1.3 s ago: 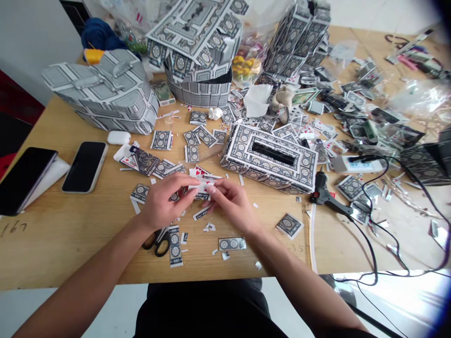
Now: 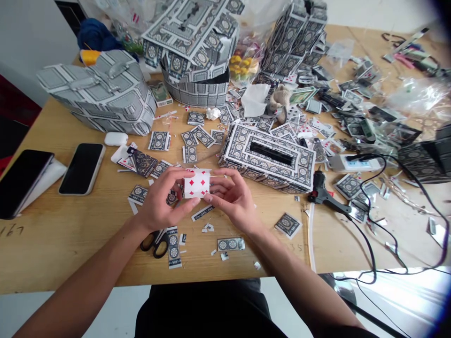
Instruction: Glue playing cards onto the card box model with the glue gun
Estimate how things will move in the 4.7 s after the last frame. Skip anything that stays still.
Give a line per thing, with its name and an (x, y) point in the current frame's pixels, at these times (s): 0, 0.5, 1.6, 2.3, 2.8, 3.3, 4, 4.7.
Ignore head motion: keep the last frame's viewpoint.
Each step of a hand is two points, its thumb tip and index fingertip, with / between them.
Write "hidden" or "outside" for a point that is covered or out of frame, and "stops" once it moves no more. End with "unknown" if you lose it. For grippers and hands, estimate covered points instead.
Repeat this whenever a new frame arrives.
red diamond playing card: (197, 184) (199, 186) (210, 176) stops
left hand: (196, 199)/(195, 178) (197, 197)/(197, 184) (194, 190)/(190, 193) (191, 189)/(191, 188) (189, 189)/(189, 189) (190, 190)/(190, 188) (191, 186)/(182, 194) (185, 182)/(177, 198)
right hand: (205, 200)/(215, 175) (202, 201)/(205, 189) (212, 182)/(212, 185) stops

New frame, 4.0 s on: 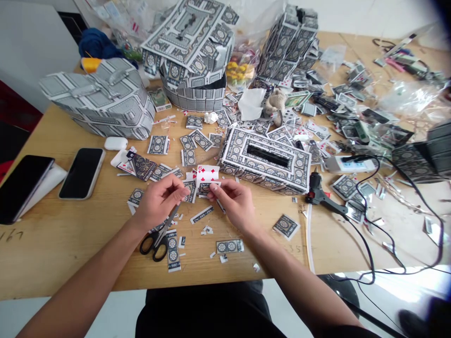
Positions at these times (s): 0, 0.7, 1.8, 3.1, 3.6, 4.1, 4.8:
left hand: (189, 189)/(181, 197) (184, 185)/(176, 201) (191, 191)/(190, 192) (182, 185)/(181, 193) (187, 188)/(184, 191) (189, 188)/(184, 184) (191, 192)/(188, 193)
right hand: (210, 185)/(209, 190) (209, 185)/(209, 189) (209, 185)/(208, 189) (209, 186)/(209, 190) (209, 185)/(209, 189) (208, 187)/(208, 190) (203, 195)/(204, 193)

